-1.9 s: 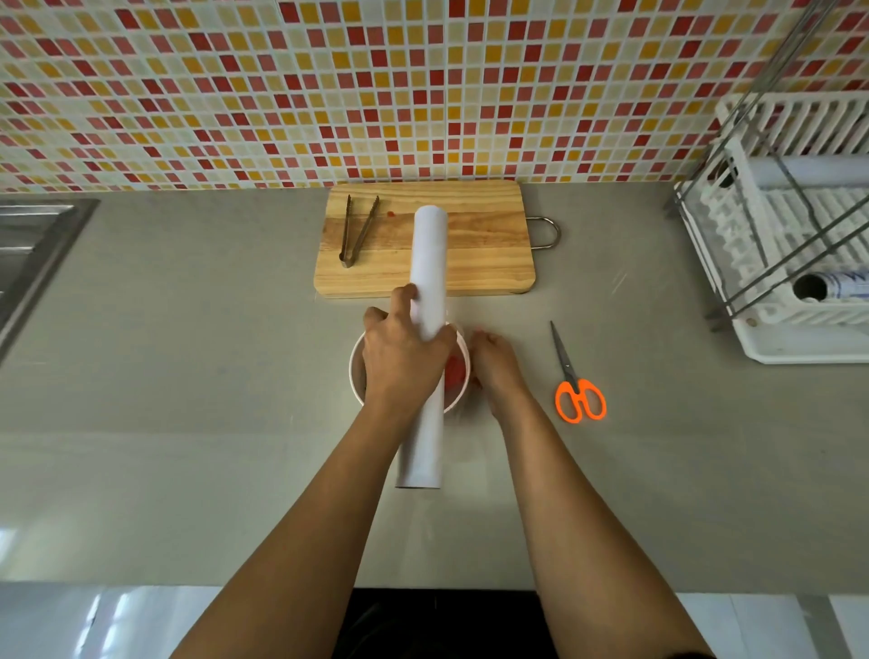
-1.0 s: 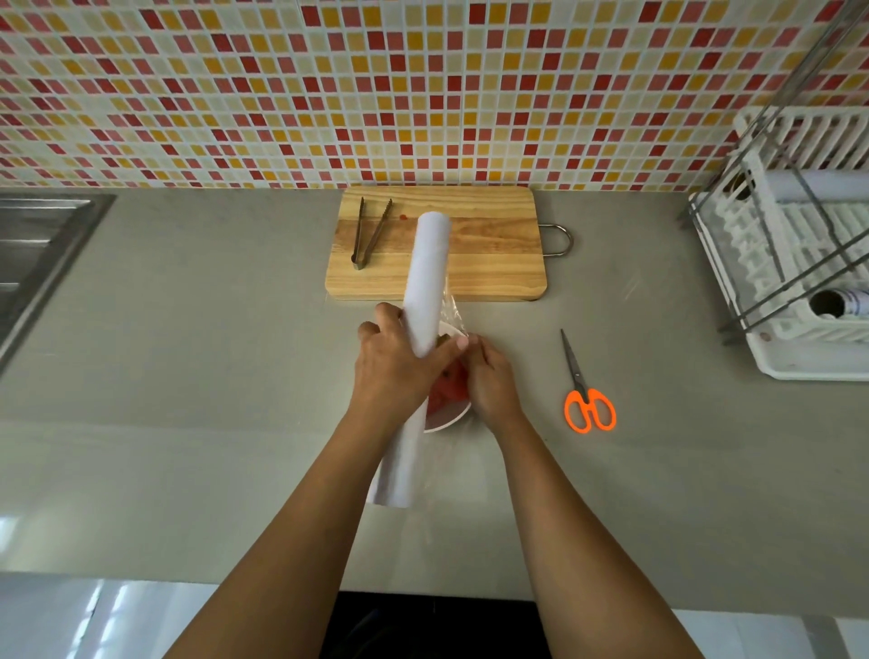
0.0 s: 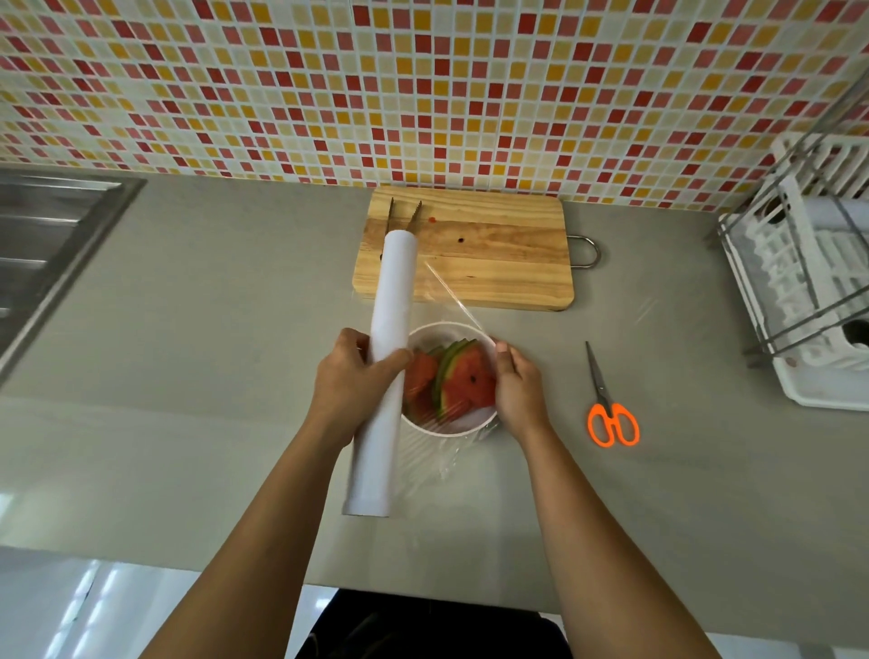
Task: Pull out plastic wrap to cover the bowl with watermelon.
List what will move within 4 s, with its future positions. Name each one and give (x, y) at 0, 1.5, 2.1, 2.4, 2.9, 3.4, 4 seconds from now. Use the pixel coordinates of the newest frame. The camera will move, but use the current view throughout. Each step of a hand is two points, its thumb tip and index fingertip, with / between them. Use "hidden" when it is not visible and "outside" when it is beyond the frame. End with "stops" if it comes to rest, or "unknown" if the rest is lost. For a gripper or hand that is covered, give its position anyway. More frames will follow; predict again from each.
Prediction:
white plastic wrap roll: (386, 367) (369, 376) (362, 385) (362, 381) (368, 349) (366, 346) (365, 341)
white bowl of watermelon slices: (447, 379) (447, 379) (447, 379) (447, 379) (456, 361) (458, 350) (459, 349)
left hand: (401, 348)/(377, 353) (383, 365)/(356, 330) (364, 368)/(339, 340) (381, 388)/(354, 376) (385, 359)/(366, 355) (386, 371)/(375, 374) (374, 388)/(363, 386)
right hand: (500, 344)/(480, 340) (526, 314)/(481, 360) (498, 305)/(465, 362) (519, 349)/(497, 352) (521, 345)/(502, 350) (526, 334)/(502, 341) (527, 332)/(505, 340)

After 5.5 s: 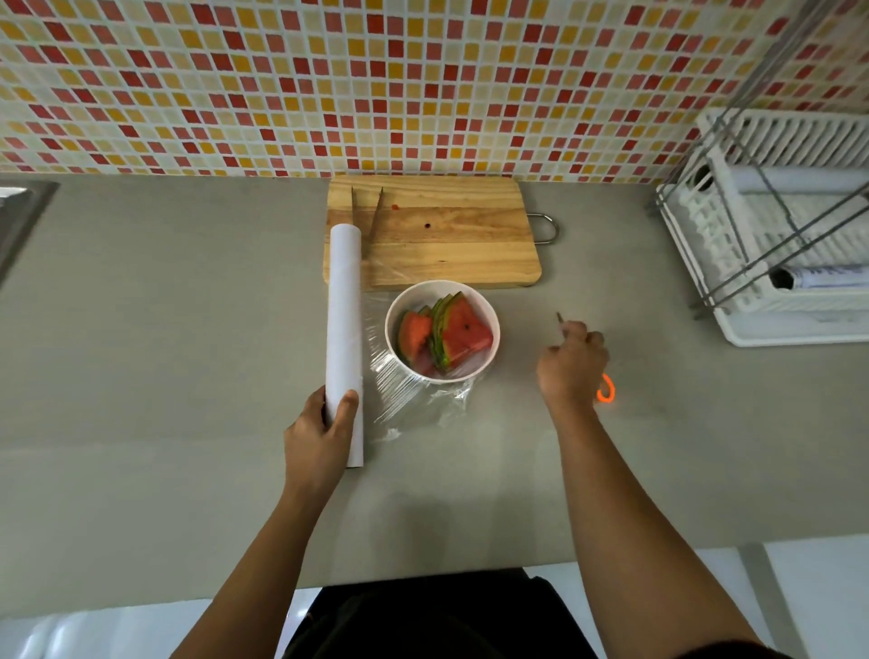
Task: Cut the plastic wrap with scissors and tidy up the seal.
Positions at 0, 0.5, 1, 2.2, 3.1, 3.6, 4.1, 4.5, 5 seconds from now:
orange-handled scissors: (587, 371) (579, 367) (434, 354) (370, 522) (373, 464) (372, 424) (369, 402) (367, 401) (356, 360)
left hand: (346, 392)/(339, 390) (346, 395)/(345, 390) (344, 393)/(344, 395) (344, 390)/(346, 394) (343, 395)/(350, 395) (343, 402)/(350, 396) (337, 401)/(341, 396) (332, 400)/(336, 396) (324, 404)/(331, 399)
right hand: (558, 345)/(569, 331) (585, 375)/(597, 364) (419, 372)/(420, 352) (352, 527)/(367, 568) (354, 475)/(366, 482) (359, 431)/(368, 442) (355, 407)/(361, 421) (354, 399)/(352, 421) (341, 361)/(346, 380)

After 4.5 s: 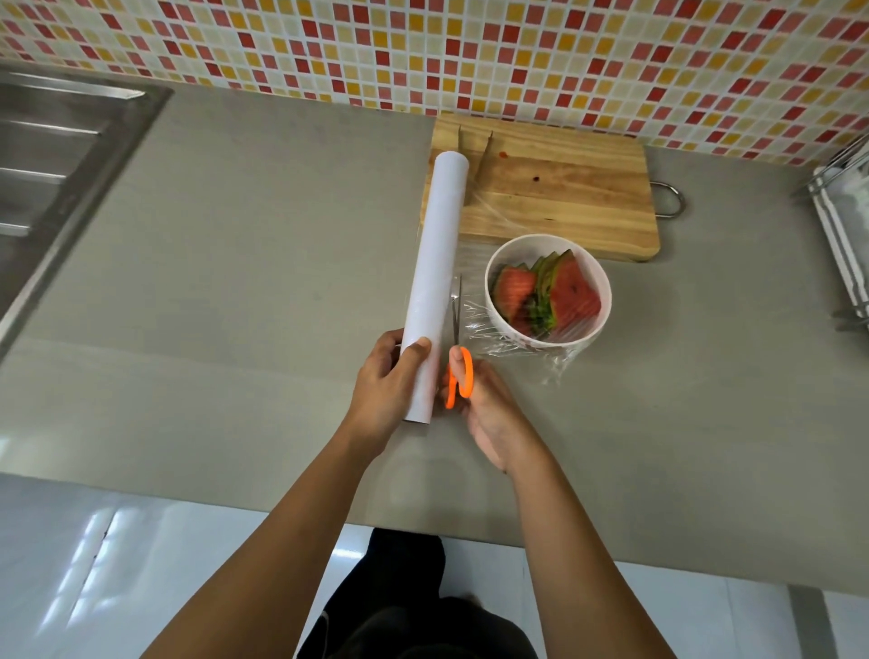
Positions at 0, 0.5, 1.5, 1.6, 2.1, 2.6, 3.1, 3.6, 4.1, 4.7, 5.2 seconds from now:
white plastic wrap roll: (433, 283) (430, 285) (392, 291) (391, 289) (384, 291) (377, 299) (325, 297) (324, 294) (336, 283) (320, 302) (320, 302)
white bowl of watermelon slices: (547, 291) (547, 291) (547, 291) (547, 291) (547, 291) (547, 291) (547, 291) (547, 291) (547, 291) (551, 309) (544, 328)
orange-handled scissors: (458, 351) (452, 306) (436, 252) (436, 250) (433, 255) (435, 241) (402, 278) (374, 341) (384, 335) stops
left hand: (422, 343)/(422, 342) (415, 345)/(418, 343) (367, 346)/(379, 346) (365, 344)/(375, 330) (362, 350)/(368, 290) (376, 318)/(366, 289) (325, 311)/(313, 307) (327, 314)/(301, 317) (341, 303)/(280, 282) (469, 250)/(526, 287) (455, 269)/(466, 294)
right hand: (446, 346)/(439, 369) (437, 304)/(437, 325) (424, 245)/(413, 265) (423, 246)/(412, 260) (422, 251)/(411, 262) (424, 237)/(417, 253) (393, 280)/(408, 294) (368, 346)/(394, 334) (465, 197)/(474, 210) (641, 262)/(563, 295) (581, 238)/(564, 266)

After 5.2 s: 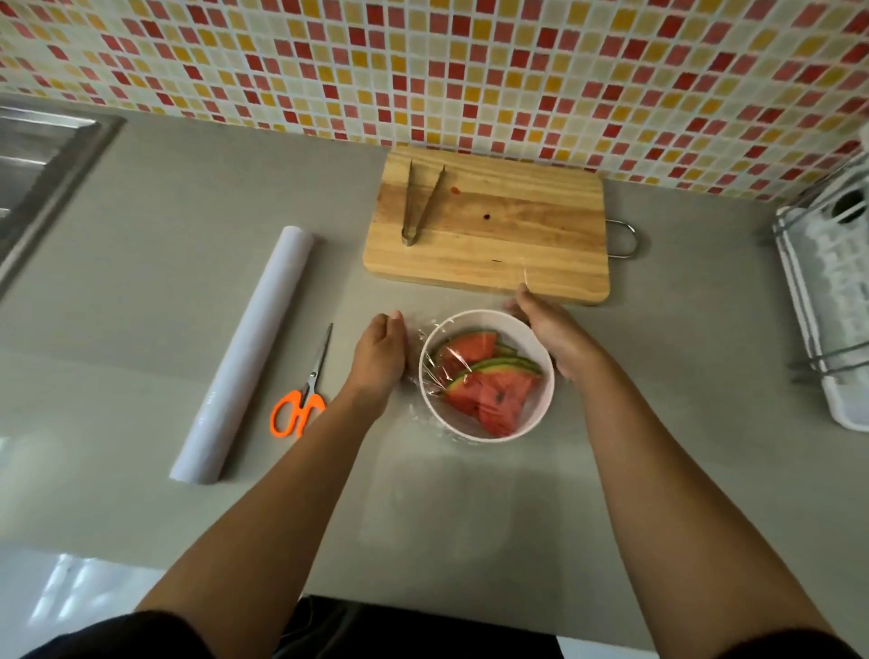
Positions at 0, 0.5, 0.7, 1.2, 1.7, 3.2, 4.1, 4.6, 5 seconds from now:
left hand: (392, 315)/(402, 342) (408, 282)/(413, 322) (439, 287)/(436, 347) (427, 292)/(429, 318) (428, 314)/(430, 342) (414, 332)/(443, 318) (399, 331)/(431, 371) (376, 311)/(425, 329) (383, 346)/(434, 337)
right hand: (524, 284)/(506, 313) (574, 283)/(556, 294) (559, 289)/(544, 302) (567, 282)/(520, 292) (579, 300)/(502, 317) (579, 321)/(507, 321) (556, 293)/(495, 342) (541, 312)/(514, 371) (584, 318)/(501, 366)

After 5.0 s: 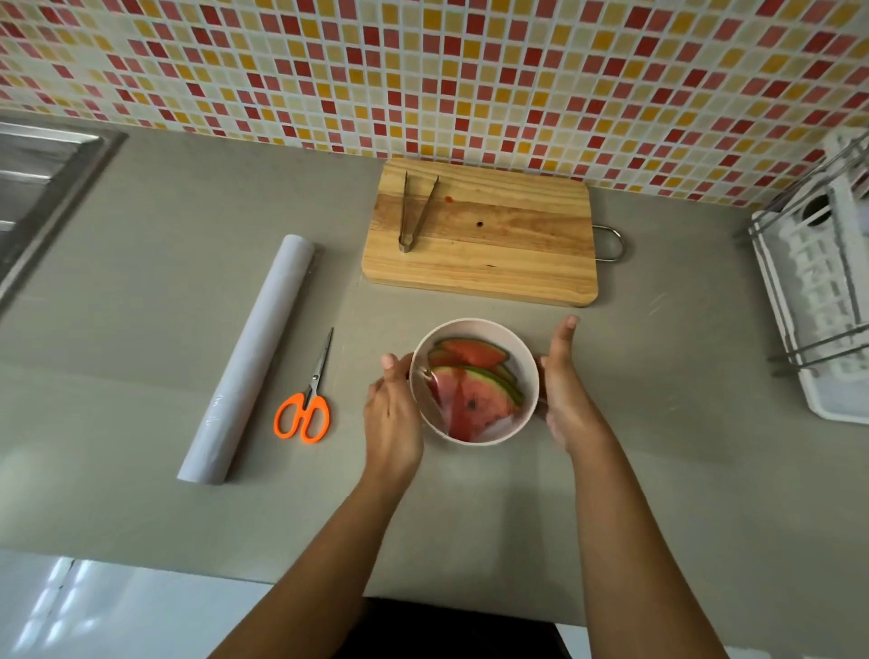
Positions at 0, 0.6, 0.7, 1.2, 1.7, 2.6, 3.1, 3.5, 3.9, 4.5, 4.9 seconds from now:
left hand: (384, 347)/(432, 338) (375, 317)/(399, 341) (398, 306)/(418, 338) (463, 311)/(466, 329) (484, 301)/(484, 324) (451, 310)/(459, 325) (439, 330)/(453, 315) (414, 302)/(428, 285) (428, 294)/(474, 322) (412, 293)/(447, 325) (419, 346)/(440, 347)
right hand: (573, 316)/(496, 365) (556, 318)/(504, 361) (547, 321)/(506, 377) (493, 317)/(487, 328) (517, 308)/(510, 315) (572, 303)/(506, 323) (563, 316)/(518, 348) (598, 320)/(555, 302) (541, 292)/(473, 318) (519, 312)/(511, 345) (528, 290)/(475, 319)

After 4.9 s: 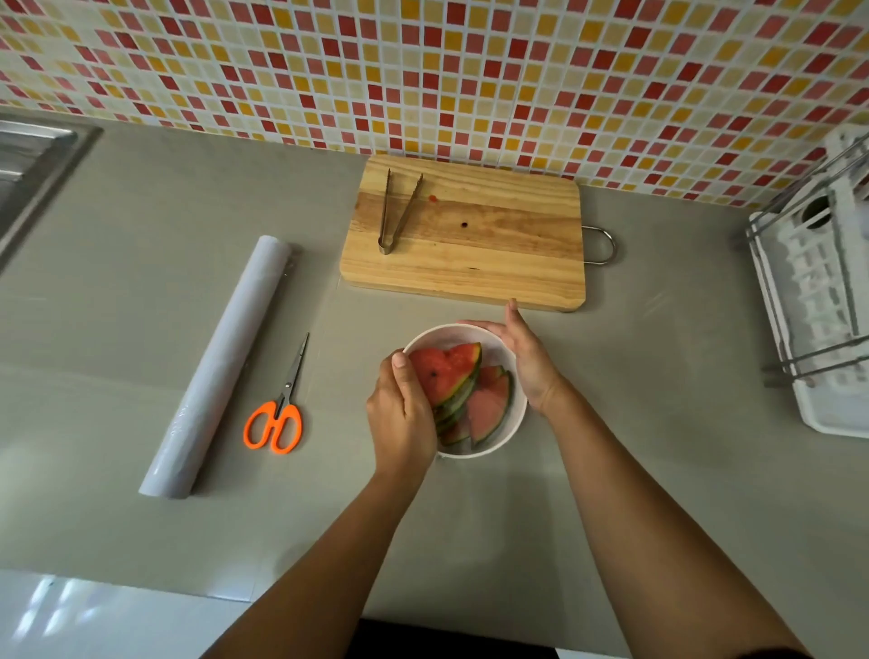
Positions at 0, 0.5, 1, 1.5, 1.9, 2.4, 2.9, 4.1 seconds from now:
white bowl of watermelon slices: (460, 390) (458, 391) (462, 393) (463, 392) (452, 387) (452, 388) (457, 384) (443, 369)
left hand: (390, 356)/(416, 354) (389, 363)/(410, 353) (387, 350)/(404, 331) (386, 395)/(412, 369) (352, 339)/(375, 320) (388, 327)/(433, 330) (383, 315)/(437, 338) (346, 329)/(414, 330)
right hand: (509, 296)/(454, 326) (495, 283)/(476, 350) (509, 300)/(503, 357) (550, 314)/(484, 326) (536, 340)/(511, 330) (527, 328)/(472, 338) (528, 345)/(488, 350) (550, 364)/(498, 343)

